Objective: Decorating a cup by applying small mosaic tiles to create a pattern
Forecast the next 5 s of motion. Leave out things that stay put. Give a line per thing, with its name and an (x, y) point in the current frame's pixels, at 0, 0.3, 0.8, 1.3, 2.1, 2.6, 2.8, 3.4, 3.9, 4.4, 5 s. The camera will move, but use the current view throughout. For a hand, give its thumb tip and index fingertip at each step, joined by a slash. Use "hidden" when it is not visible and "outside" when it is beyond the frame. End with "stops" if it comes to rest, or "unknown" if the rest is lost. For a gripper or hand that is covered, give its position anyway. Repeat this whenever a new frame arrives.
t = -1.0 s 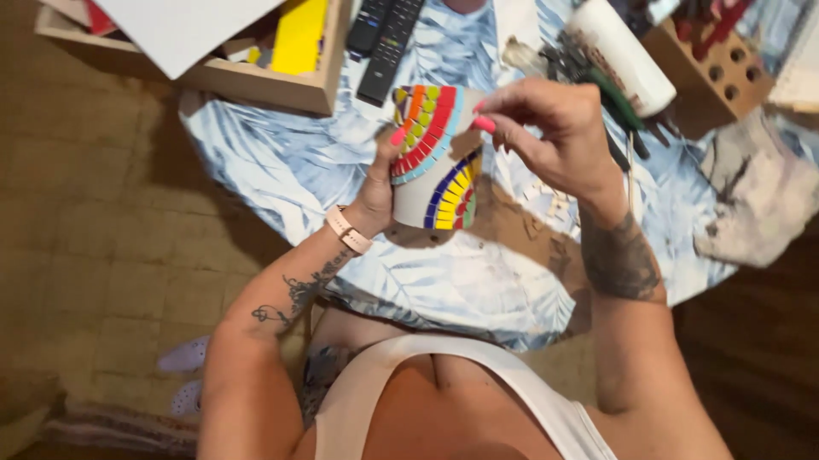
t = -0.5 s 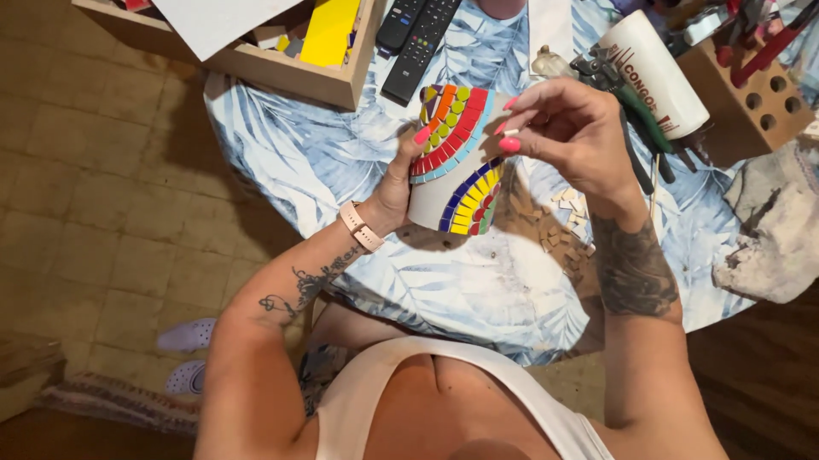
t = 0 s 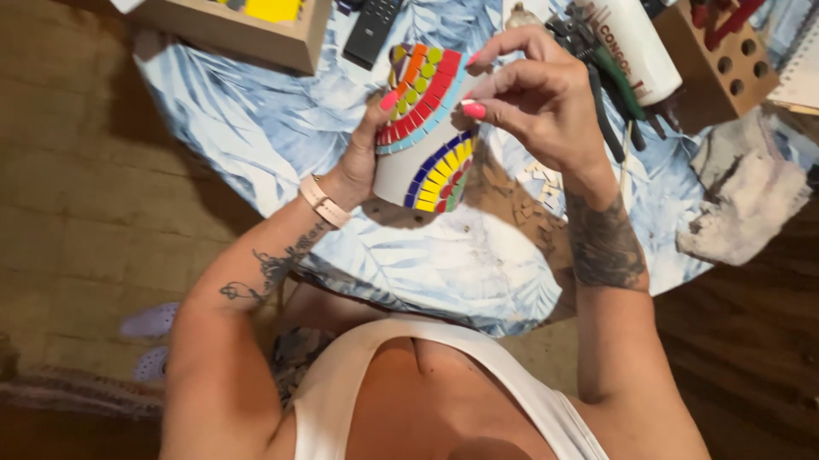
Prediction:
small white mosaic tile: (468, 102) (450, 128) (443, 127) (442, 128) (456, 122) (440, 133) (442, 129) (439, 136) (442, 134) (440, 138) (448, 134)
left hand: (392, 105)/(450, 94) (389, 101)/(442, 97) (385, 101)/(431, 98) (387, 100)/(432, 99) (387, 103)/(431, 101) (387, 103)/(430, 104) stops
right hand: (469, 109)/(468, 98) (454, 117)/(450, 113) (448, 117)/(450, 109) (445, 118)/(450, 113) (463, 128)/(468, 115) (441, 121)/(452, 116) (445, 116)/(458, 113) (445, 128)/(456, 124) (454, 120)/(457, 124) (451, 127)/(451, 127) (474, 119)/(455, 122)

